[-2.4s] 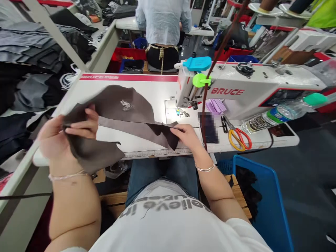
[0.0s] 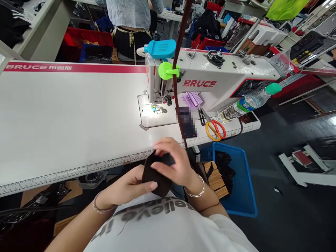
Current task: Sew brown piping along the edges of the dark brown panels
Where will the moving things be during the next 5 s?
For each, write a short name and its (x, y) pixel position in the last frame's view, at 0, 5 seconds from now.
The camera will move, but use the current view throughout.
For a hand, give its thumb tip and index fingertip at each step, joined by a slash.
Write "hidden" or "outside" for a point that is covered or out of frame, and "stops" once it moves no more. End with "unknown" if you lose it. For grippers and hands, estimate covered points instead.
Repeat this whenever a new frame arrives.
dark brown fabric panel with grey underside: (156, 175) (192, 196)
right hand: (156, 163)/(156, 156) (215, 196)/(213, 198)

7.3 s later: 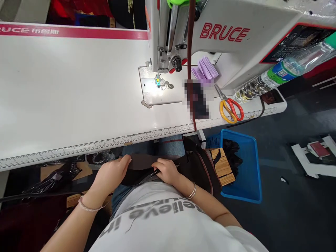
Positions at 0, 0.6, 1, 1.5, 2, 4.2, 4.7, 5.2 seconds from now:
dark brown fabric panel with grey underside: (141, 168) (141, 167) (139, 167) (133, 172) (125, 175) (136, 170) stops
black thread snips: (156, 172) (154, 168) (153, 167) (147, 162) (133, 164) (151, 158) (158, 156) (196, 139)
left hand: (128, 161)/(128, 162) (127, 166)/(126, 171) (123, 168)/(124, 174) (118, 166)/(123, 169) (112, 168)/(121, 168) unknown
right hand: (154, 169)/(151, 167) (150, 171)/(150, 165) (149, 169)/(149, 164) (143, 167)/(142, 163) (132, 166)/(131, 166) (147, 158)/(145, 159) (155, 155)/(155, 153) (195, 138)/(196, 132)

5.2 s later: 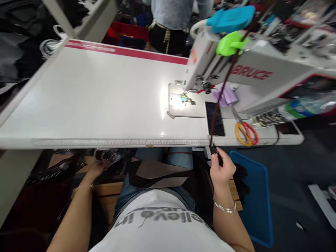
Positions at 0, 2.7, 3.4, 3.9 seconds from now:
dark brown fabric panel with grey underside: (156, 174) (240, 202) (164, 152) (157, 142)
black thread snips: (217, 154) (235, 118) stops
left hand: (116, 158)/(113, 163) (194, 196)/(212, 164) (146, 144)/(147, 138) (151, 138)/(157, 130)

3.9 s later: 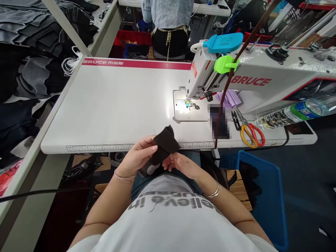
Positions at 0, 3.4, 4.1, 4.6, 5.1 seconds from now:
dark brown fabric panel with grey underside: (163, 147) (176, 146) (168, 134) (163, 133) (157, 125)
left hand: (158, 146)/(162, 138) (144, 106)/(156, 107) (147, 76)/(144, 69) unknown
right hand: (179, 158)/(162, 158) (192, 186)/(190, 192) (191, 183)/(191, 183) (189, 166)/(189, 168) (174, 145)/(169, 143)

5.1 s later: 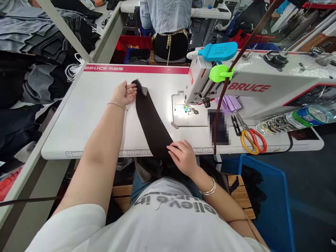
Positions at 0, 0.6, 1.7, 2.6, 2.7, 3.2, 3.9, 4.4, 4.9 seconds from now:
dark brown fabric panel with grey underside: (154, 132) (153, 131) (154, 125) (154, 126) (153, 122) (153, 121) (154, 124) stops

